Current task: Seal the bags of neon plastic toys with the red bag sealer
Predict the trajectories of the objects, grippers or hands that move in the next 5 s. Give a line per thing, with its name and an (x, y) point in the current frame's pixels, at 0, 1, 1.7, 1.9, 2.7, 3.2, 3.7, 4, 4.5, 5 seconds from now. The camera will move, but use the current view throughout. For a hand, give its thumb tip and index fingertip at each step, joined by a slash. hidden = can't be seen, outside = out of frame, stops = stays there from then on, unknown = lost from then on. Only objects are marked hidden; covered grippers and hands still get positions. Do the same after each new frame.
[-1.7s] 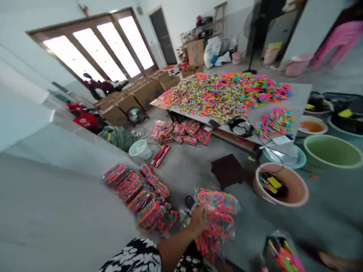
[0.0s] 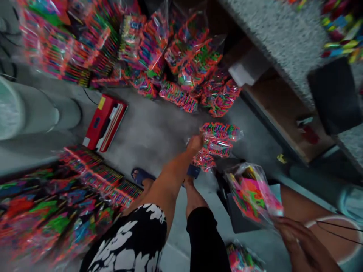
clear bag of neon toys: hidden (84, 165) (123, 151) (124, 150) (124, 145) (121, 145) (120, 145) (124, 147) stops
clear bag of neon toys: (204, 160) (108, 180) hidden hidden hidden hidden hidden hidden hidden hidden
left hand: (205, 138)/(206, 137) (78, 175)/(85, 170) (104, 147)/(106, 148) (102, 148)/(106, 150) (101, 147)/(105, 148) (102, 146)/(108, 147) (100, 145)/(110, 144) (103, 146)/(110, 144) (104, 146)/(109, 146) unknown

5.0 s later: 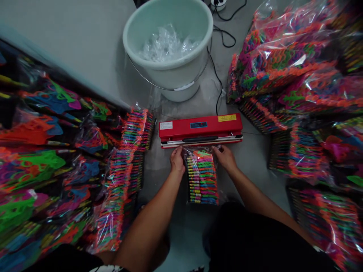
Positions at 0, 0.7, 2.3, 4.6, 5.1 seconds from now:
right hand: (214, 146)/(216, 149) (219, 145)/(219, 146) (203, 143)/(203, 143) stops

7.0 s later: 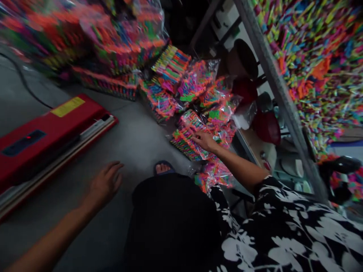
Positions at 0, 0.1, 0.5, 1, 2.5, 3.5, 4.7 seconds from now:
clear bag of neon toys: (205, 182) (205, 182) (212, 181) (208, 185) (104, 194) (99, 187) (101, 188)
left hand: (123, 173)/(125, 165) (131, 173)/(134, 165) (161, 173)/(166, 168) (164, 172)/(169, 167) (13, 201)/(27, 203) (25, 198)/(38, 199) (22, 200)/(10, 206)
right hand: (191, 138)/(195, 142) (195, 139)/(198, 144) (213, 190)/(214, 175) (216, 185)/(215, 180) (85, 148)/(94, 149) (96, 140)/(98, 140) (64, 164)/(68, 164)

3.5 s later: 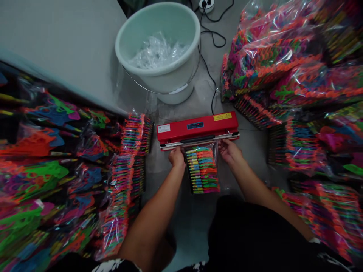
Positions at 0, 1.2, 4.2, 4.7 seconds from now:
clear bag of neon toys: (202, 168) (201, 170) outside outside
left hand: (180, 145)/(181, 149) (178, 145)/(174, 143) (237, 162)/(246, 160) (295, 213)/(335, 215)
right hand: (222, 139)/(223, 140) (203, 143)/(202, 143) unknown

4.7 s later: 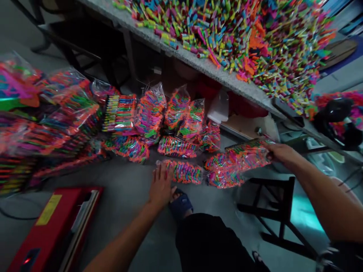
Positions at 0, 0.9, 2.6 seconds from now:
clear bag of neon toys: (241, 157) (225, 160) hidden
left hand: (173, 186)/(173, 167) (174, 188)/(176, 176) outside
right hand: (262, 146)/(265, 152) (230, 142)/(230, 143) unknown

